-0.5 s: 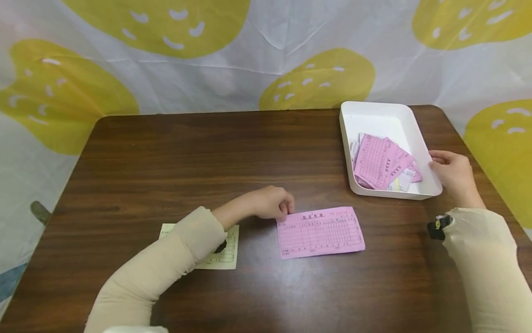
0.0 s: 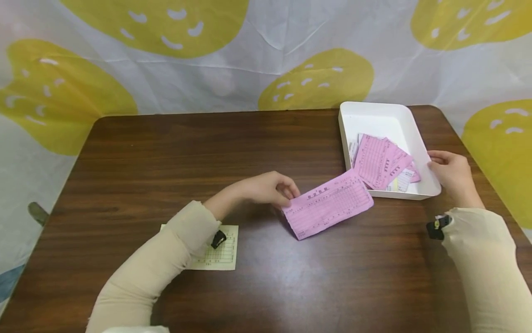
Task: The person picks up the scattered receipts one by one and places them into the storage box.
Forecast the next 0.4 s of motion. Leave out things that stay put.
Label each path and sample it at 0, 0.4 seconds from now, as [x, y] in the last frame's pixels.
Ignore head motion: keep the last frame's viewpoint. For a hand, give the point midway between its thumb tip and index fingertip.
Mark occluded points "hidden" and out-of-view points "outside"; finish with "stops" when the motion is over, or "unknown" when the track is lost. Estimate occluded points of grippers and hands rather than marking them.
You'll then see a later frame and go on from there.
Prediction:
pink receipt: [327, 204] [338, 174]
left hand: [295, 201] [302, 183]

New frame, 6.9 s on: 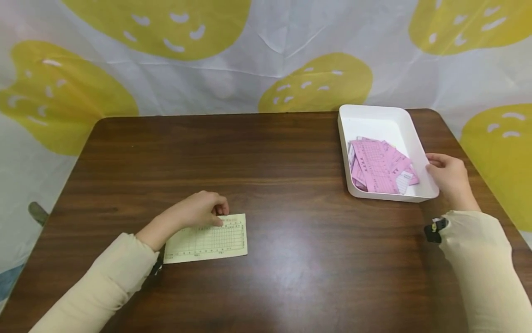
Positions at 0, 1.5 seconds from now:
yellow receipt: [205, 240] [276, 170]
left hand: [230, 218] [257, 157]

